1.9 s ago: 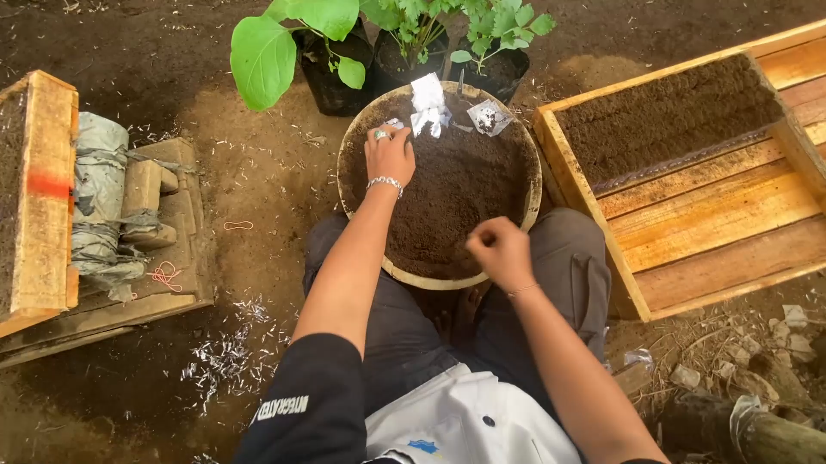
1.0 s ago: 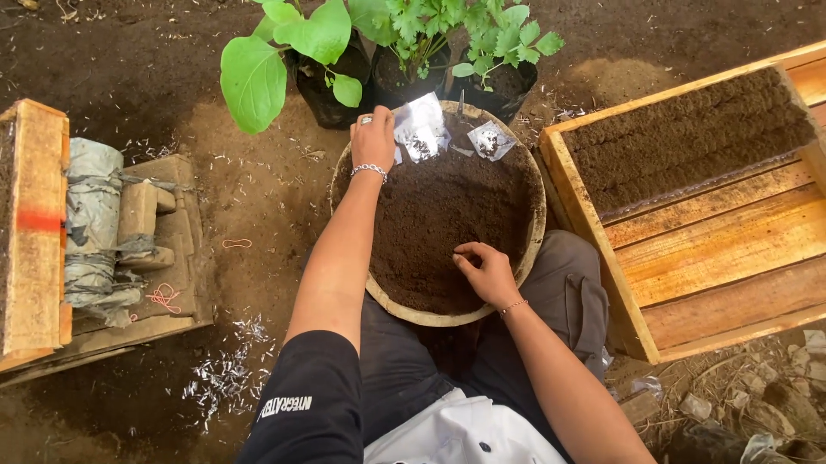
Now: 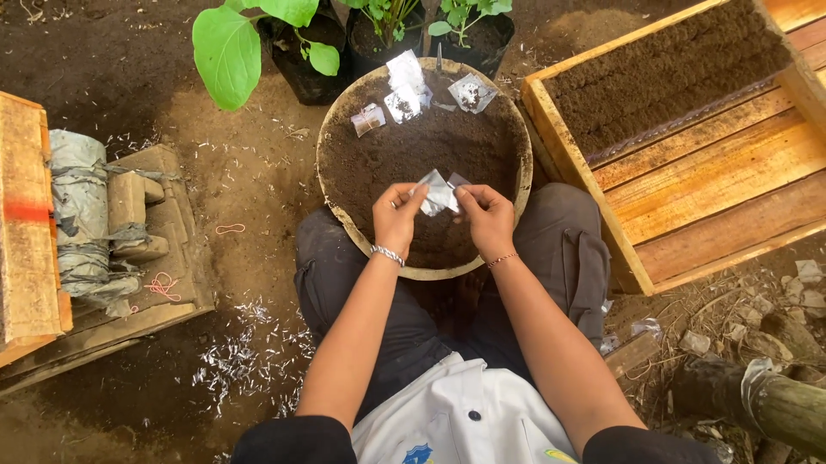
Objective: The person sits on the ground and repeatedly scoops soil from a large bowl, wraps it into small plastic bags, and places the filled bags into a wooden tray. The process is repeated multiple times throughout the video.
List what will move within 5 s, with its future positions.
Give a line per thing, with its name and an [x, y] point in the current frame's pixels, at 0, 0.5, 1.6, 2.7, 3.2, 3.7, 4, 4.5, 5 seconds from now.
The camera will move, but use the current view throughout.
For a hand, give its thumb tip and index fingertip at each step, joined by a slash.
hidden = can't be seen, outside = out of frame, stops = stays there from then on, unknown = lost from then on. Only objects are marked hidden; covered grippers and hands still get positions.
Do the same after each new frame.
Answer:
small clear plastic bag: [449, 195] [471, 198] [458, 216] [444, 220] [441, 225] [433, 227] [435, 218] [399, 201] [397, 194]
small clear plastic bag: [432, 192] [387, 97] [403, 107] stops
left hand: [425, 188]/[419, 187] [389, 101]/[374, 86] [448, 222]/[447, 220] [430, 225]/[424, 227] [437, 232]/[436, 220] [433, 236]/[435, 224] [428, 229]/[426, 210] [396, 215]/[394, 200] [395, 207]/[390, 190]
right hand: [458, 191]/[458, 189] [480, 197]/[479, 192] [449, 224]/[459, 214] [458, 219]/[457, 218] [452, 220]/[453, 218] [446, 217]/[445, 214] [448, 211]/[447, 208] [415, 156]/[434, 136] [422, 216]/[422, 201]

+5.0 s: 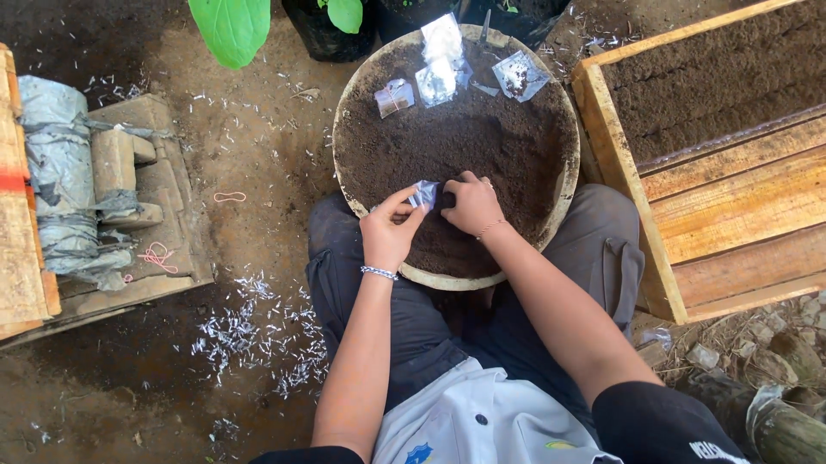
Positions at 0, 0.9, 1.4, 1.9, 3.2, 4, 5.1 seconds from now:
small clear plastic bag: [423, 196] [419, 191] [430, 182] [440, 173] [438, 185] hidden [466, 197]
left hand: [420, 210]/[416, 190] [423, 206]/[419, 188] [434, 215]/[439, 195] [440, 191]/[432, 169] [445, 197]/[436, 177] [441, 217]/[438, 203] [457, 221]/[455, 186]
right hand: [444, 210]/[446, 193] [443, 217]/[442, 196] [467, 155]/[471, 179] [468, 165]/[473, 156] [479, 158]/[476, 163] [476, 158]/[467, 173] [468, 164]/[447, 183]

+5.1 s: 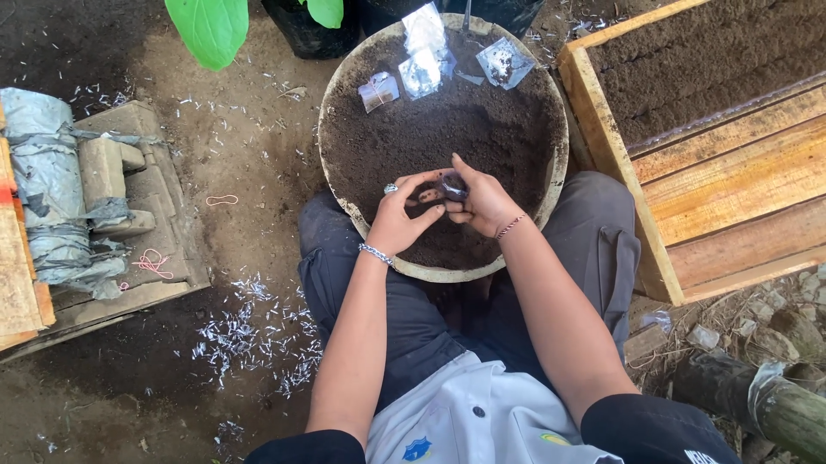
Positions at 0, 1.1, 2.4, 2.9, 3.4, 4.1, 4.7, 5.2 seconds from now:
small clear plastic bag: [452, 188] [421, 201] [421, 196] [433, 200] [439, 199] [433, 195] [439, 198] [454, 204]
left hand: [445, 212]/[441, 177] [434, 209]/[435, 181] [435, 202]/[435, 182] [446, 207]/[445, 189] [452, 208]/[452, 196] [445, 202]/[443, 174] [455, 212]/[453, 186] [465, 223]/[468, 190]
right hand: [452, 155]/[432, 175] [433, 207]/[416, 186] [427, 240]/[434, 207] [478, 125]/[475, 147] [473, 120]/[460, 151] [464, 185]/[458, 167] [442, 217]/[444, 168] [451, 221]/[448, 193]

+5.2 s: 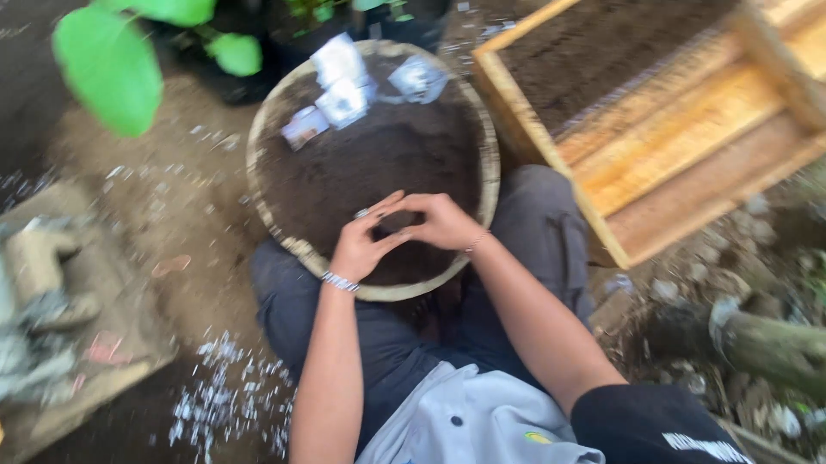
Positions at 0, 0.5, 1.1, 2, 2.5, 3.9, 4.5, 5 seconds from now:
small clear plastic bag: [395, 222] [436, 203] [581, 150] [581, 148] [572, 143] [566, 148] [565, 146] [575, 143]
left hand: [409, 238]/[404, 206] [403, 223]/[402, 187] [417, 216]/[407, 196] stops
right hand: [396, 238]/[386, 212] [426, 217]/[424, 193] [566, 158]/[578, 146] [597, 130]/[567, 144] [588, 126]/[562, 139] [575, 147]/[568, 147] [578, 141]/[571, 140] [596, 125]/[564, 134]

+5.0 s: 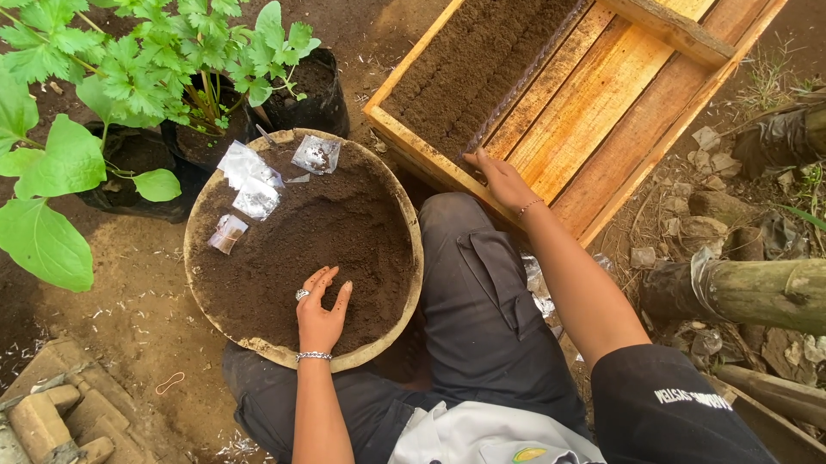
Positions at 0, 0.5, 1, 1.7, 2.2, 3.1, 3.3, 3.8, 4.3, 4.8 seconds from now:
small clear plastic bag: [256, 200] [256, 200] [256, 200] [256, 200] [238, 199] [309, 289] [306, 291] [315, 296] [318, 294] [301, 288]
left hand: [348, 282]/[337, 266] [343, 282]/[331, 269] [309, 286]/[300, 277] [307, 293]/[299, 280] [293, 292]/[284, 280] [308, 297]/[305, 296] [305, 297]/[304, 294] [305, 304]/[287, 300] [305, 300]/[302, 289] [304, 298]/[301, 289]
right hand: [479, 146]/[463, 157] [445, 157]/[440, 151] [301, 238]/[290, 221] [257, 194]/[249, 182] [236, 182]/[235, 179] [324, 286]/[327, 286] [315, 306]/[308, 293] [315, 286]/[316, 280] [313, 278]/[325, 272] [373, 294]/[362, 276]

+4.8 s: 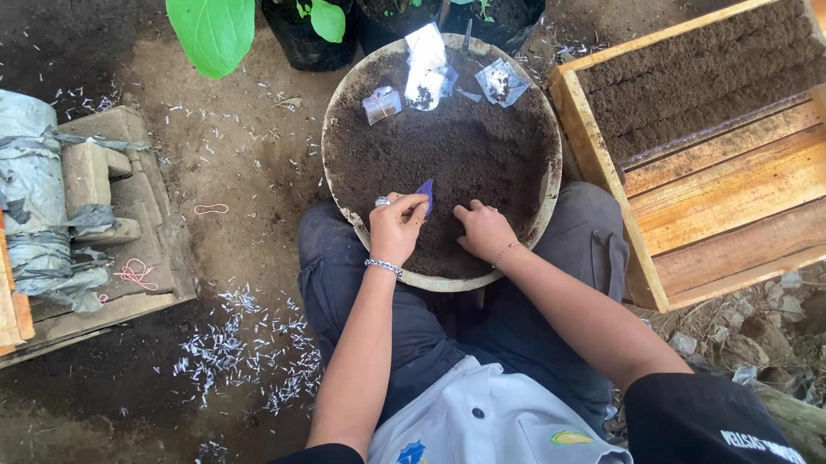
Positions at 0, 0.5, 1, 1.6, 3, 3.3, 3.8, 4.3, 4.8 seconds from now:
right hand: [462, 240]/[461, 218] [427, 246]/[432, 216] [449, 218]/[453, 205] [459, 158]/[467, 174] [458, 156]/[453, 184] [481, 153]/[458, 165] [426, 230]/[428, 209] [437, 161]/[438, 186] [426, 210]/[421, 185]

